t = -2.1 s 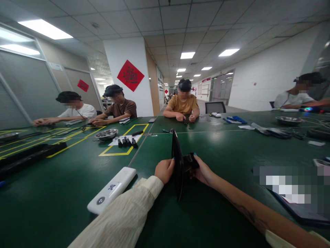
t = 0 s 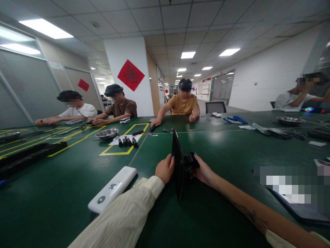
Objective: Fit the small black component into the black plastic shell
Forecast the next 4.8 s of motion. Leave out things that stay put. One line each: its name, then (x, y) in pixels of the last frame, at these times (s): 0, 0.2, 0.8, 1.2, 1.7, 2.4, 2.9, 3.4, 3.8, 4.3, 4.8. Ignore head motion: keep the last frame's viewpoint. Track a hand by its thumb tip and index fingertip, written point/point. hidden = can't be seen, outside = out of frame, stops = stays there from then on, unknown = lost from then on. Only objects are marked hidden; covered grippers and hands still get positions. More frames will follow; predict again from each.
left hand: (173, 158)/(175, 162) (173, 158)/(175, 162) (174, 158)/(176, 166) (174, 157)/(175, 168) (175, 159)/(175, 168) (174, 159)/(176, 166) (174, 158)/(175, 165) (174, 158)/(175, 165) (174, 158)/(175, 167) (174, 159)/(175, 169) (175, 157)/(173, 170)

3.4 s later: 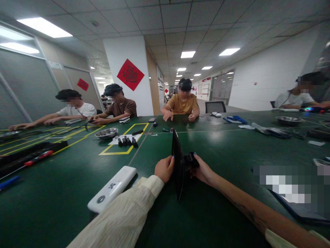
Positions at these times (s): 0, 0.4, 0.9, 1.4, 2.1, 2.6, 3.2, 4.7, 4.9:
left hand: (174, 158)/(175, 164) (174, 158)/(175, 167) (174, 158)/(174, 169) (175, 157)/(173, 170) (174, 157)/(174, 168) (173, 158)/(173, 159) (173, 159)/(174, 158) (174, 158)/(174, 164) (174, 158)/(174, 165)

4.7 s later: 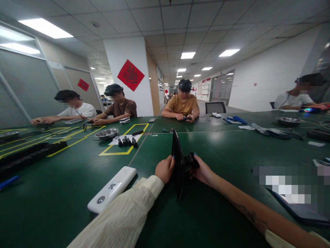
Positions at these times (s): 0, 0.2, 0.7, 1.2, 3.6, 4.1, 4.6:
black plastic shell with bracket: (179, 165) (179, 165) (180, 165) (179, 164) (169, 165) (167, 162) (170, 165)
right hand: (194, 155)/(187, 163) (193, 155)/(188, 162) (194, 156)/(188, 162) (194, 154)/(188, 163) (183, 192)/(180, 159) (179, 184)/(179, 161) (178, 183)/(180, 161)

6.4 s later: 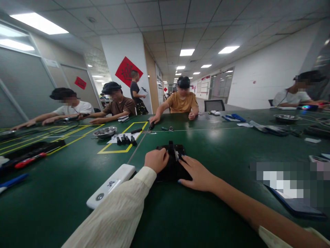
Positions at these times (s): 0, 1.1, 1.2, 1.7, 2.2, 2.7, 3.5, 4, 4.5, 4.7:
black plastic shell with bracket: (172, 164) (167, 158) (167, 158) (167, 158) (167, 158) (167, 158) (171, 157) (180, 156) (179, 154) (179, 154)
left hand: (167, 153)/(163, 157) (187, 177)/(181, 179) stops
right hand: (181, 183)/(179, 161) (185, 183)/(178, 166) (185, 183)/(177, 167) (185, 178)/(175, 167) (184, 181)/(173, 173) (183, 181)/(175, 173) (184, 178)/(180, 173) (194, 171)/(189, 163) (181, 181)/(171, 167) (181, 179)/(171, 169)

